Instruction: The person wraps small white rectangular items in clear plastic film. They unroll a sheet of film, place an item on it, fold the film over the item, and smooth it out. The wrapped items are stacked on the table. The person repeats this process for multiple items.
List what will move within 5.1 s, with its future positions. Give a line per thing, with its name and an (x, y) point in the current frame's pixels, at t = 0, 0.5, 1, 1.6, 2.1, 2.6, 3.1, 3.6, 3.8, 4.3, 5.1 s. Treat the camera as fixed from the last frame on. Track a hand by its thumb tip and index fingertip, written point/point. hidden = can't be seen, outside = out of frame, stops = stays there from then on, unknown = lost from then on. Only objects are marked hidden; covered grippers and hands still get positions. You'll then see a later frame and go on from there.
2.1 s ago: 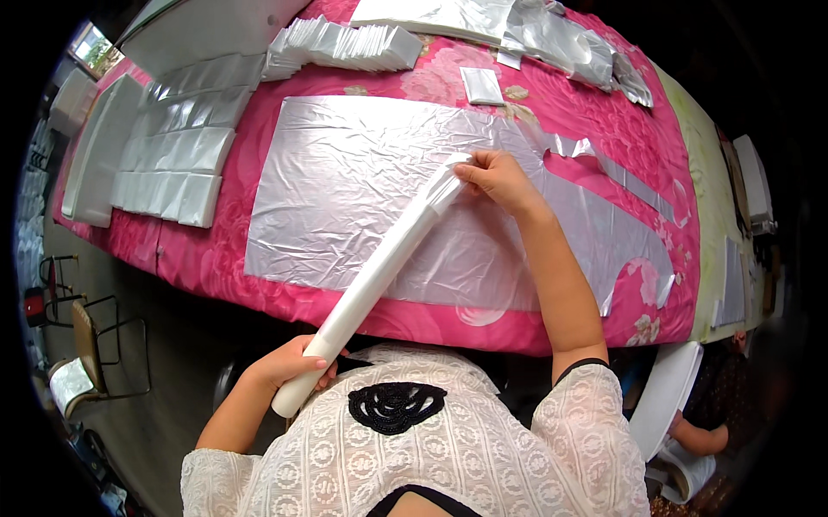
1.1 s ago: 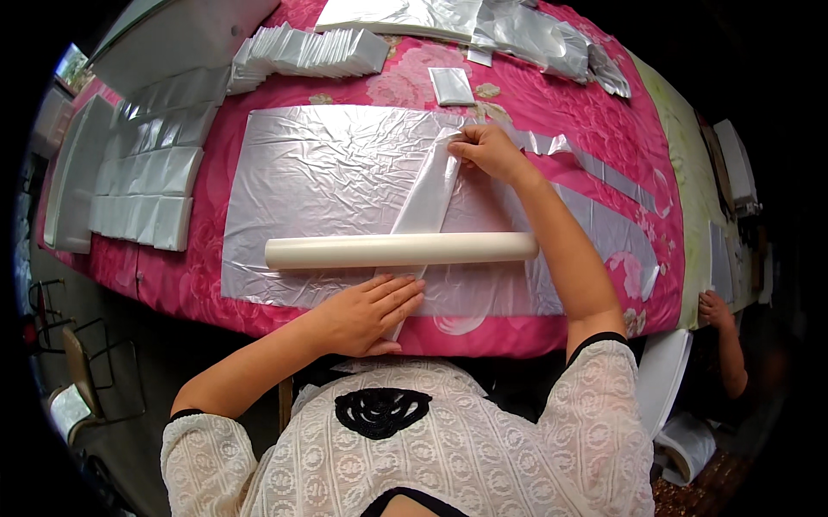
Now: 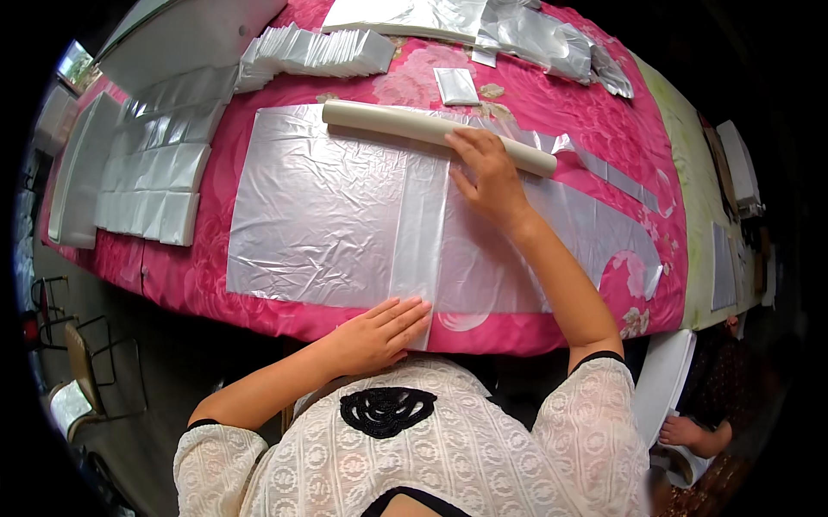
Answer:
translucent white plastic apron: (419, 233) (420, 238) (422, 235) (427, 198) (424, 200) (423, 239) (422, 243) (419, 229) (433, 229) (430, 228) (309, 339)
left hand: (405, 353)/(426, 318) (400, 348)/(395, 335) (389, 292)/(414, 252) (428, 287)/(419, 228) (410, 270)/(417, 240) (409, 307)/(422, 282) (396, 279)/(408, 241) (401, 237)/(377, 187) (438, 263)/(424, 203) (444, 273)/(414, 201) (335, 364)/(335, 357)
right hand: (456, 172)/(449, 143) (437, 284)/(417, 265) (441, 271)/(432, 258) (437, 229)/(441, 235) (440, 240)/(428, 207) (445, 266)/(430, 255) (446, 262)/(442, 255) (434, 230)/(445, 247) (436, 230)/(446, 249) (455, 254)/(469, 242) (318, 367)/(299, 321)

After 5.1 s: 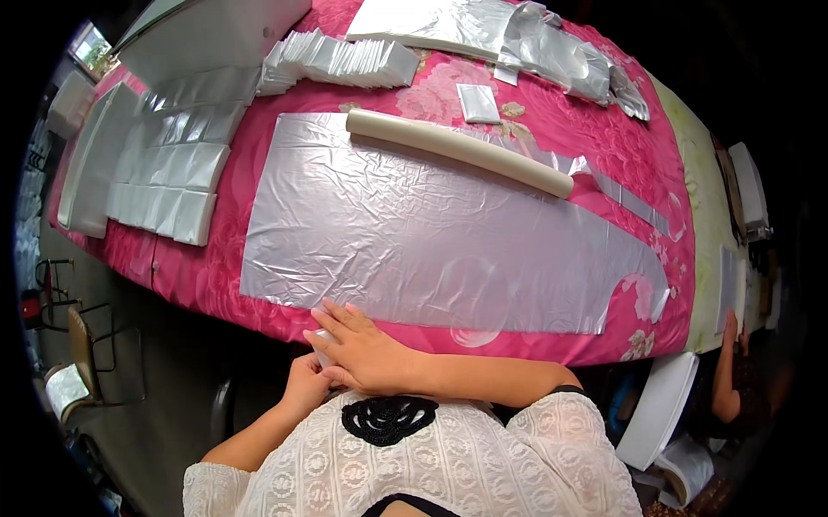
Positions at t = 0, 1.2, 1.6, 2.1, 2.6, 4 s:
white plastic tube: (466, 147) (461, 151) (479, 253) (499, 265) (502, 265) (512, 272)
translucent white plastic apron: (321, 346) (494, 104) stops
translucent white plastic apron: (446, 226) (446, 226) (446, 226) (504, 243) (512, 244) (476, 231)
left hand: (343, 371)/(345, 364) (354, 340)/(349, 300) (446, 316)/(451, 257) (507, 312)/(511, 250) (510, 309)/(518, 254) (502, 280)/(501, 275)
right hand: (328, 374)/(311, 327) (505, 171)/(520, 145) (503, 314)/(514, 278) (640, 271)/(648, 258) (631, 257)/(636, 249) (506, 344)/(510, 318)

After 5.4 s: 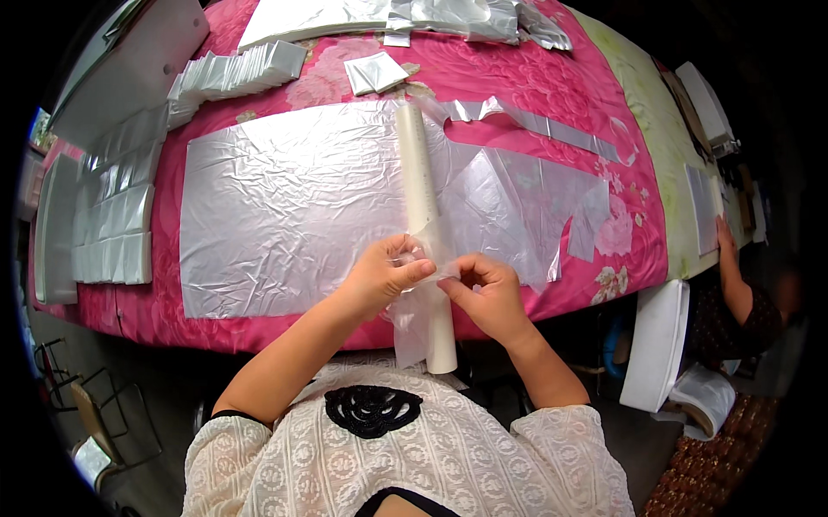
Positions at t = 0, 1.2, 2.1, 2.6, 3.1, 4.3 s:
translucent white plastic apron: (386, 207) (368, 216) (329, 210) stops
left hand: (433, 262)/(425, 261) (237, 238)/(234, 241) (399, 262)/(383, 203) (420, 247)/(414, 198) (422, 253)/(415, 204) unknown
right hand: (443, 285)/(449, 273) (449, 351)/(464, 341) (575, 221)/(575, 213) (473, 332)/(491, 312) (447, 338)/(474, 325) (659, 89)/(646, 86)

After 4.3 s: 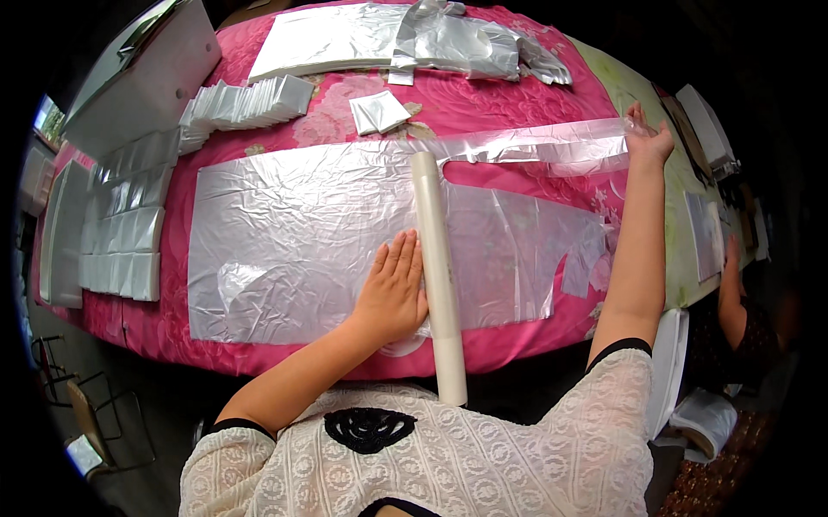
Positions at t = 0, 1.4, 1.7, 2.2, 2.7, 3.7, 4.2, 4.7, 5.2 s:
white plastic tube: (439, 274) (461, 262) (427, 267) (271, 275) (243, 279) (285, 266) (301, 337) (302, 344) (311, 384)
translucent white plastic apron: (336, 239) (307, 239) (282, 248) (227, 249) (207, 248) (264, 217) (310, 296) (311, 305) (433, 222)
right hand: (659, 121)/(646, 118) (453, 291)/(446, 253) (375, 330)/(359, 289) (243, 313)/(223, 289) (194, 287)/(212, 240) (241, 312)/(255, 287) (355, 168)/(360, 164) (340, 225)/(347, 230) (479, 151)/(480, 156)

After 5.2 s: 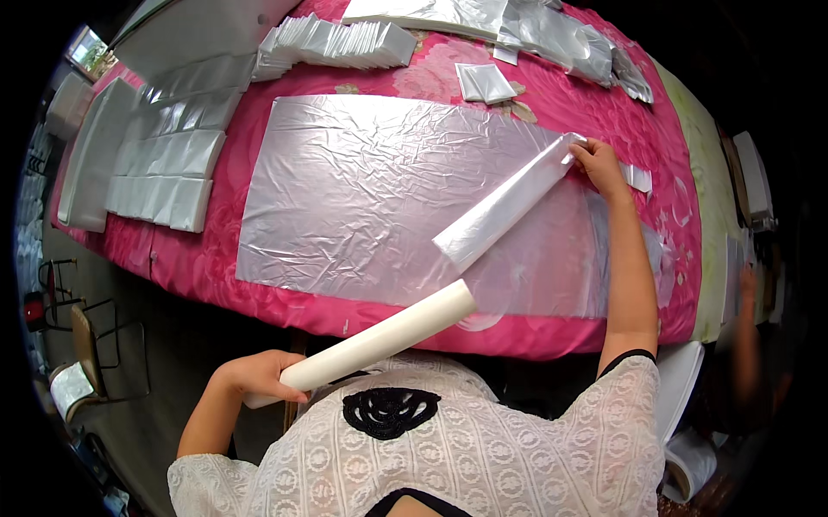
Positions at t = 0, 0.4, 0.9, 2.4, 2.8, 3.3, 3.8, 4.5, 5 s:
white plastic tube: (365, 348) (422, 263) (470, 124) stops
translucent white plastic apron: (508, 203) (450, 227) (454, 201) (448, 227) (456, 194) (458, 189) (455, 189) (445, 226) (459, 226)
left hand: (308, 402)/(317, 379) (385, 299)/(394, 263) (433, 361)/(449, 303) (412, 312)/(440, 275) (426, 233)/(426, 197) (451, 283)/(446, 222) (431, 254)/(436, 242) (424, 242)/(405, 194) (460, 262)/(454, 206)
right hand: (567, 146)/(566, 150) (484, 144)/(485, 146) (482, 155)/(486, 136) (459, 280)/(449, 260) (466, 230)/(465, 237) (468, 238)/(481, 205) (477, 233)/(462, 209) (462, 232)/(466, 242) (460, 225)/(469, 245)

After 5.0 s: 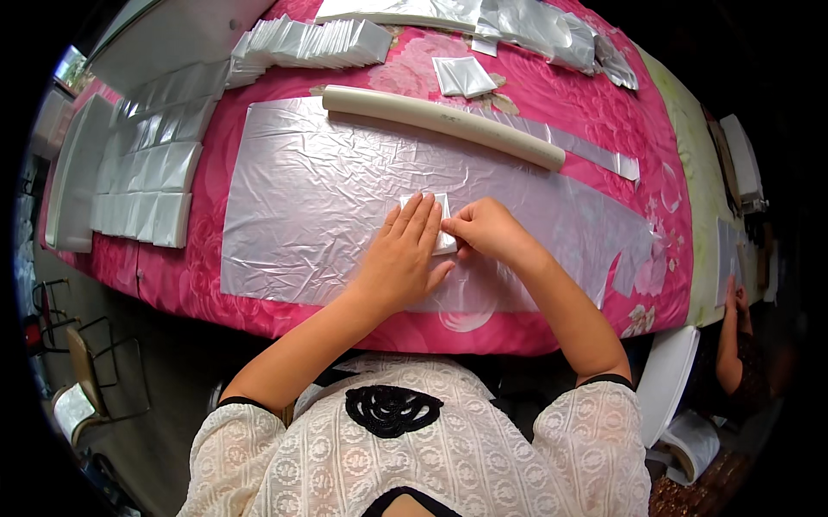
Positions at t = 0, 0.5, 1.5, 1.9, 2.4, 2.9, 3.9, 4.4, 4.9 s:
white plastic tube: (449, 120) (449, 120) (449, 120) (449, 120) (446, 121) (445, 230) (470, 225) (465, 235) (498, 245)
translucent white plastic apron: (441, 226) (439, 221) (327, 339) (489, 79) (482, 77) stops
translucent white plastic apron: (463, 187) (463, 187) (463, 187) (463, 187) (463, 187) (463, 187) (497, 228) (404, 212) (418, 208)
left hand: (445, 261)/(435, 205) (459, 273)/(424, 194) (320, 343)/(318, 334) (337, 333)/(334, 307) (342, 325)/(339, 296) (449, 280)/(445, 210) (460, 257)/(462, 250) (294, 214)/(297, 219) (362, 210)/(377, 175)
right hand: (443, 223)/(453, 243) (450, 244)/(462, 237) (347, 324)/(349, 318) (495, 83)/(498, 87) (484, 116)/(495, 99) (481, 278)/(489, 237) (460, 331)/(463, 296) (463, 351)/(487, 349) (487, 359)/(502, 359)

